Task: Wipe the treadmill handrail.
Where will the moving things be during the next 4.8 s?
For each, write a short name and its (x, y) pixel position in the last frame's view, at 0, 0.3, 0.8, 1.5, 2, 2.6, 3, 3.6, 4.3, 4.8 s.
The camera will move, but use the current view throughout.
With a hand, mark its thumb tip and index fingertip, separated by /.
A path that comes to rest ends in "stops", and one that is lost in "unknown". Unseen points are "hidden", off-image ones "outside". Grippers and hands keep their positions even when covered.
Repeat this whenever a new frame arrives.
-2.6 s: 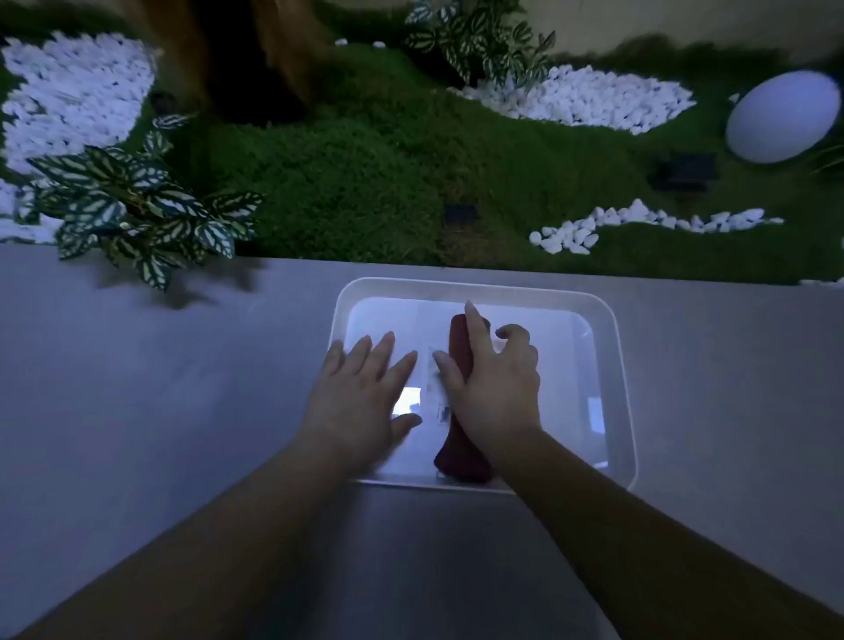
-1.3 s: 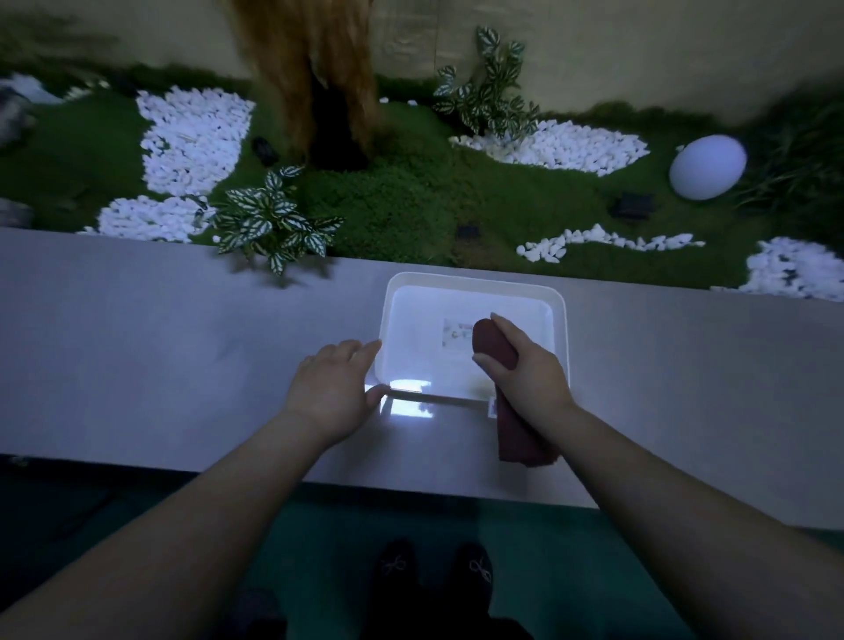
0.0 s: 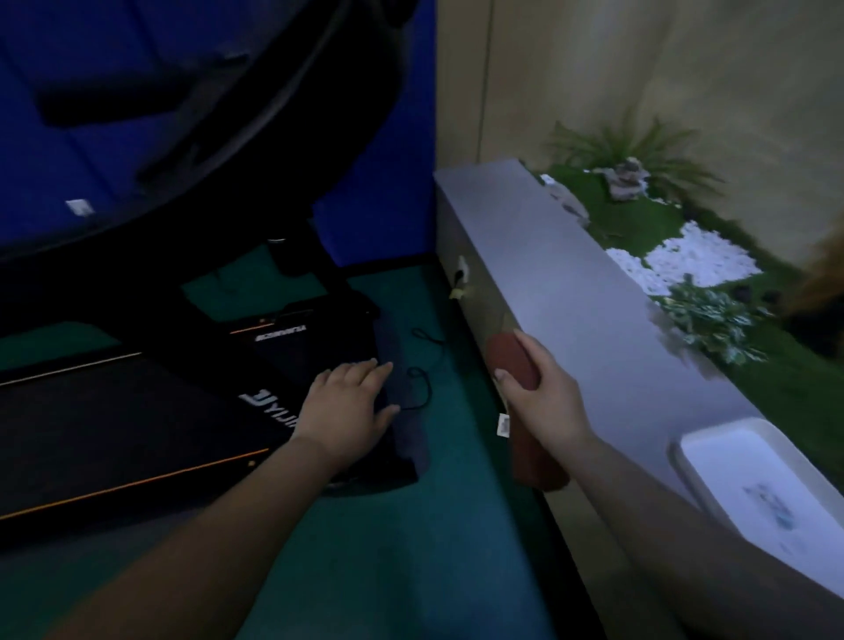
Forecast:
reddish-brown folded cloth: (522, 416) (377, 404) (229, 304) (91, 276) outside (13, 274) outside outside outside outside
left hand: (398, 400)/(389, 354) (251, 405)/(240, 354) (68, 338)/(28, 289) outside outside outside outside outside outside outside
right hand: (496, 370)/(515, 326) (348, 357)/(368, 310) (185, 246)/(200, 187) (42, 224)/(65, 167) outside outside/(2, 201) outside outside outside outside

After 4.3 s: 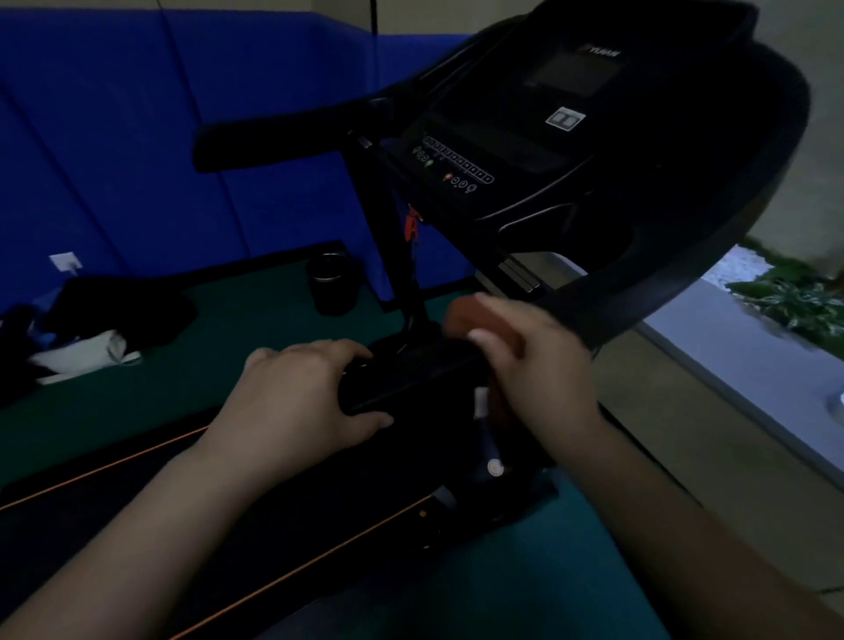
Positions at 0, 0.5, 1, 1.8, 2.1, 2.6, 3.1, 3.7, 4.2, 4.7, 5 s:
reddish-brown folded cloth: (488, 356) (457, 360) (447, 379) (384, 409) (286, 421) (390, 409) (363, 440) (430, 415) (410, 455) (391, 455) (361, 440)
left hand: (395, 414)/(379, 345) (304, 472)/(299, 392) (291, 489)/(293, 401) (279, 492)/(284, 419) (271, 496)/(289, 413) (280, 456)/(304, 390) (301, 432)/(330, 375) (313, 424)/(343, 374) (322, 421)/(350, 371) stops
right hand: (476, 330)/(479, 294) (444, 339)/(448, 300) (440, 347)/(454, 307) (377, 371)/(392, 328) (286, 431)/(291, 378) (384, 413)/(430, 375) (352, 425)/(410, 399) (424, 406)/(466, 394) (396, 448)/(465, 438) (373, 438)/(440, 429) (343, 463)/(392, 436)

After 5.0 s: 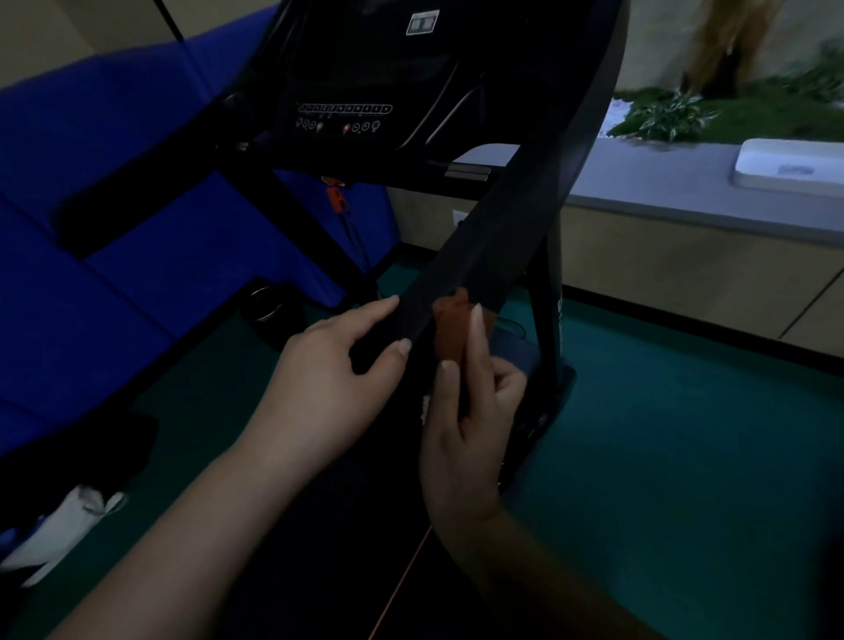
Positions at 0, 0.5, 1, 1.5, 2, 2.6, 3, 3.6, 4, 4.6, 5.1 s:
reddish-brown folded cloth: (454, 337) (442, 376) (459, 347) (517, 241) (546, 191) (551, 188) (560, 165) (586, 121) (570, 167) (540, 255) (477, 294)
left hand: (407, 340)/(402, 285) (414, 334)/(408, 281) (423, 329)/(421, 266) (455, 287)/(461, 226) (493, 249)/(503, 180) (516, 204)/(522, 144) (511, 206)/(525, 139) (517, 202)/(529, 131) (509, 212)/(515, 147) (440, 304)/(452, 225) (366, 386)/(381, 302)
right hand: (448, 368)/(481, 313) (417, 398)/(440, 348) (440, 366)/(467, 313) (507, 244)/(544, 194) (540, 195)/(569, 147) (534, 202)/(559, 158) (546, 178)/(570, 132) (578, 126)/(597, 89) (564, 171)/(585, 139) (531, 263)/(554, 244) (470, 308)/(502, 262)

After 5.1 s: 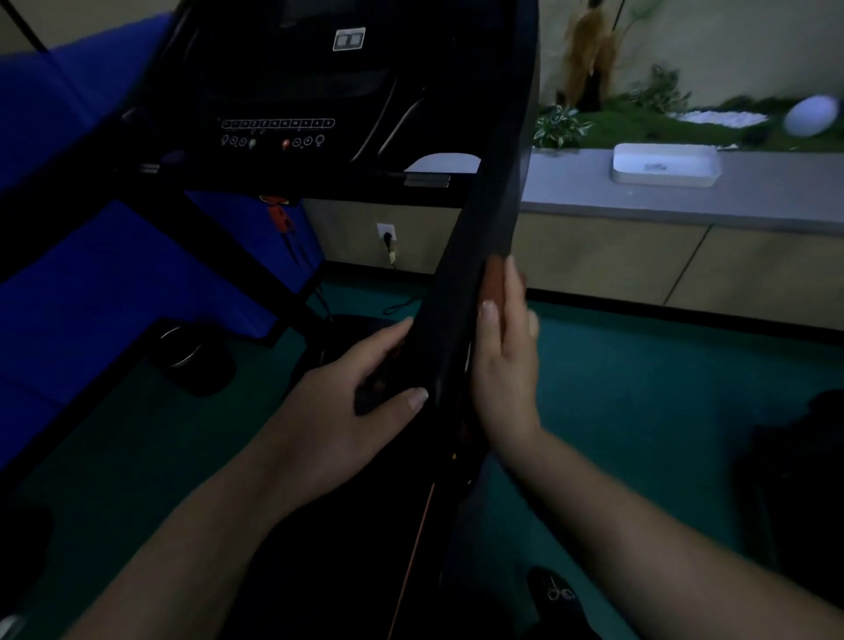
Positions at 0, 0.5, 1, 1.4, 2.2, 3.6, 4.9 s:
reddish-brown folded cloth: (492, 290) (468, 397) (437, 458) (426, 481) (301, 486) (384, 356) (460, 202)
left hand: (425, 393)/(420, 308) (401, 423)/(401, 337) (382, 452)/(385, 376) (383, 463)/(379, 396) (290, 487)/(319, 430) (377, 365)/(394, 319) (456, 199)/(465, 175)
right hand: (489, 304)/(510, 257) (456, 410)/(489, 348) (425, 455)/(445, 376) (404, 518)/(381, 464) (302, 529)/(299, 420) (452, 256)/(462, 226) (485, 180)/(476, 157)

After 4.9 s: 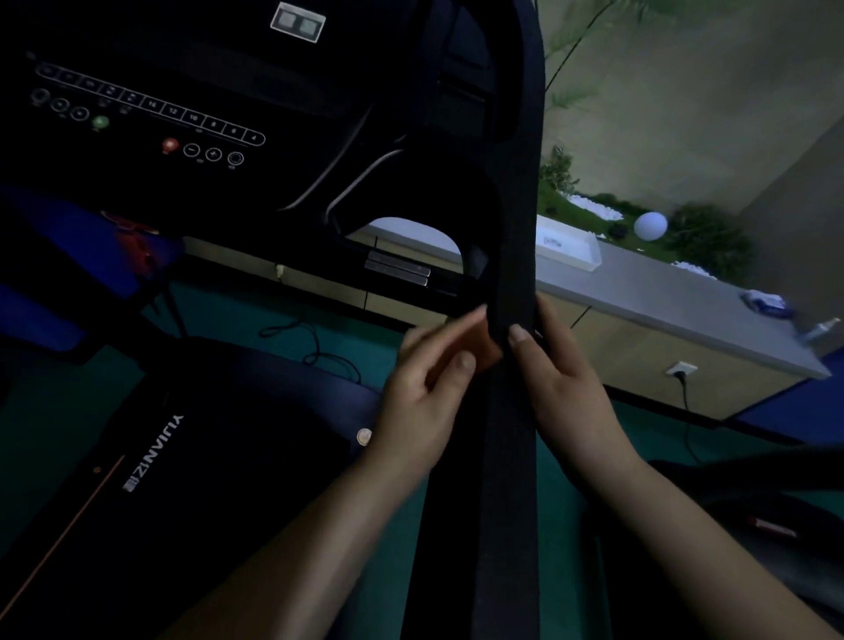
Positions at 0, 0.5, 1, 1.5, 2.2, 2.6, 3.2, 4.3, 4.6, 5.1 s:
reddish-brown folded cloth: (475, 350) (476, 286) (507, 259) (536, 285) (527, 576) outside (527, 588) (396, 237) (411, 238) (373, 234)
left hand: (473, 348)/(482, 309) (470, 285)/(478, 255) (495, 253)/(511, 227) (526, 272)/(549, 271) (525, 592)/(569, 575) outside (519, 586)/(588, 585) (394, 240)/(391, 198) (406, 263)/(414, 227) (363, 230)/(361, 224)
right hand: (512, 328)/(502, 289) (510, 321)/(519, 275) (527, 324)/(530, 279) (535, 391)/(527, 323) (532, 458)/(534, 386) (532, 515)/(535, 437) (544, 475)/(541, 409) (519, 313)/(530, 271) (504, 279)/(535, 237) (511, 288)/(536, 238)

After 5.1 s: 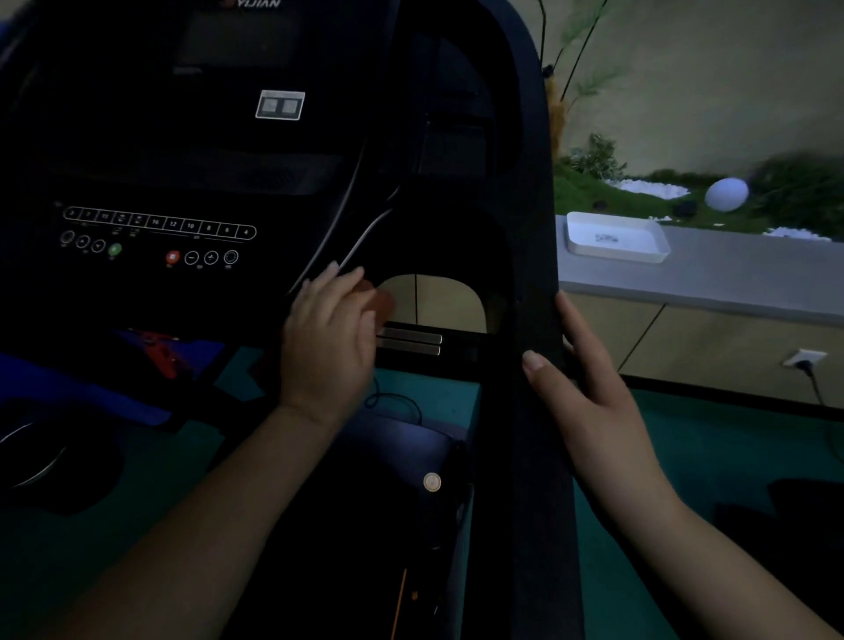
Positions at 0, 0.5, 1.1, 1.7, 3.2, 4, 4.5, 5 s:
reddish-brown folded cloth: (374, 305) (430, 319) (467, 329) (383, 311) (460, 319) (337, 366) outside hidden
left hand: (360, 306)/(362, 294) (428, 322)/(430, 310) (456, 332)/(462, 312) (363, 312)/(370, 303) (455, 327)/(458, 315) (323, 383)/(324, 353) outside unknown
right hand: (525, 362)/(553, 288) (531, 363)/(554, 289) (533, 366)/(552, 288) (538, 362)/(557, 287) (541, 361)/(559, 286) (532, 463)/(559, 378) outside outside

